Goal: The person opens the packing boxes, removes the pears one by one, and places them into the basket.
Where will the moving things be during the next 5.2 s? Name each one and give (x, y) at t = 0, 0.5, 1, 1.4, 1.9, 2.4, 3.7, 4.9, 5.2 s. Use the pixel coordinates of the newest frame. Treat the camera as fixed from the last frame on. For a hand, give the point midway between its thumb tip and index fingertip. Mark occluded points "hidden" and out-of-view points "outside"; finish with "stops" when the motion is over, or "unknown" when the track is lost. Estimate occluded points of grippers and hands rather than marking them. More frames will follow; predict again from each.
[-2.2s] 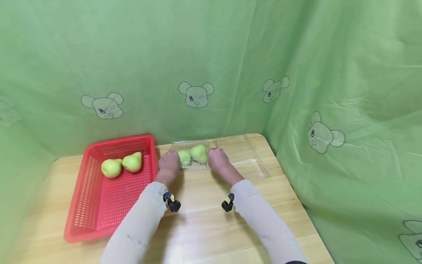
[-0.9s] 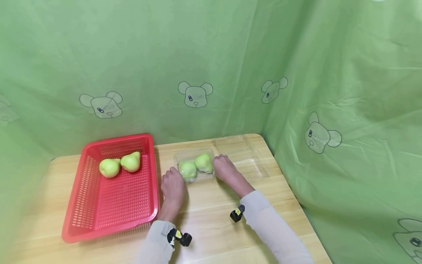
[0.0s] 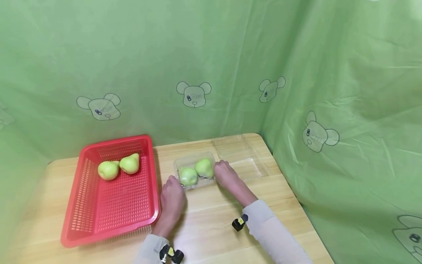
left hand: (186, 183) (188, 181) (191, 187) (194, 189) (194, 191) (196, 191) (200, 189) (199, 191) (198, 192)
right hand: (230, 170) (230, 169) (229, 165) (228, 167) (225, 167) (219, 174) (212, 182) (210, 186) (210, 186)

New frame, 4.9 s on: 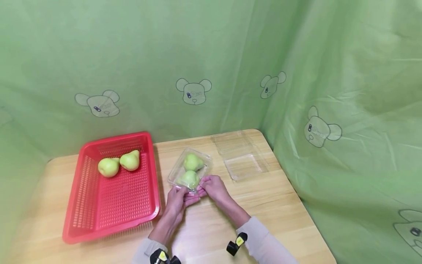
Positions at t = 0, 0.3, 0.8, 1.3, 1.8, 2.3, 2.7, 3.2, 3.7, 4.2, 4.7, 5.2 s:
green pear: (190, 179) (190, 179) (189, 179) (189, 179) (188, 178) (188, 177) (186, 176) (184, 176) (182, 174) (181, 171) stops
right hand: (210, 183) (210, 183) (213, 181) (220, 170) (218, 169) (217, 172) (217, 172) (218, 174) (215, 179) (211, 183) (214, 185) (222, 175)

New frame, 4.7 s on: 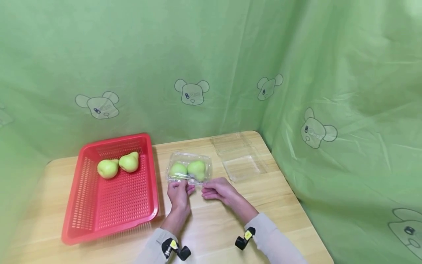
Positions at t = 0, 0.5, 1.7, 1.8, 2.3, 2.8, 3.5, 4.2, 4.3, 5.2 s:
right hand: (213, 185) (220, 176) (220, 178) (219, 178) (219, 178) (219, 178) (220, 177) (223, 175) (223, 174) (221, 167)

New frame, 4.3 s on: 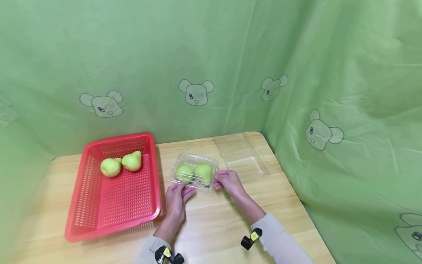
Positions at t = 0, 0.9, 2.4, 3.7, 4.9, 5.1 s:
right hand: (226, 175) (224, 168) (222, 147) (222, 149) (222, 155) (222, 156)

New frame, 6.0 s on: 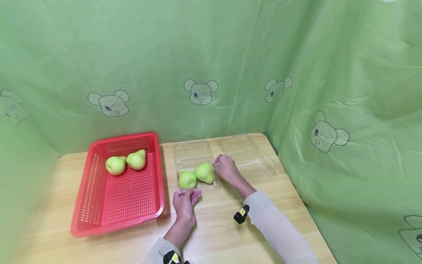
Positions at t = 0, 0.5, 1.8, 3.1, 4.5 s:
left hand: (201, 188) (201, 188) (204, 194) (211, 182) (201, 181)
right hand: (225, 163) (226, 165) (226, 171) stops

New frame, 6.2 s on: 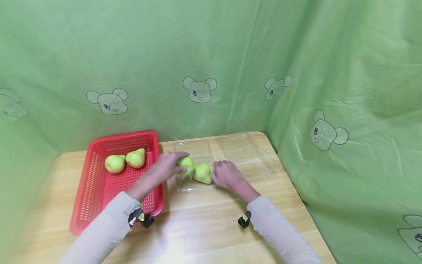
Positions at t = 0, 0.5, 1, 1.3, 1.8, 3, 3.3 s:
green pear: (185, 166) (178, 160) (168, 156) (157, 156) (143, 157) (119, 179) (116, 183)
left hand: (199, 162) (192, 155) (183, 152) (172, 151) (156, 152) (133, 175) (130, 178)

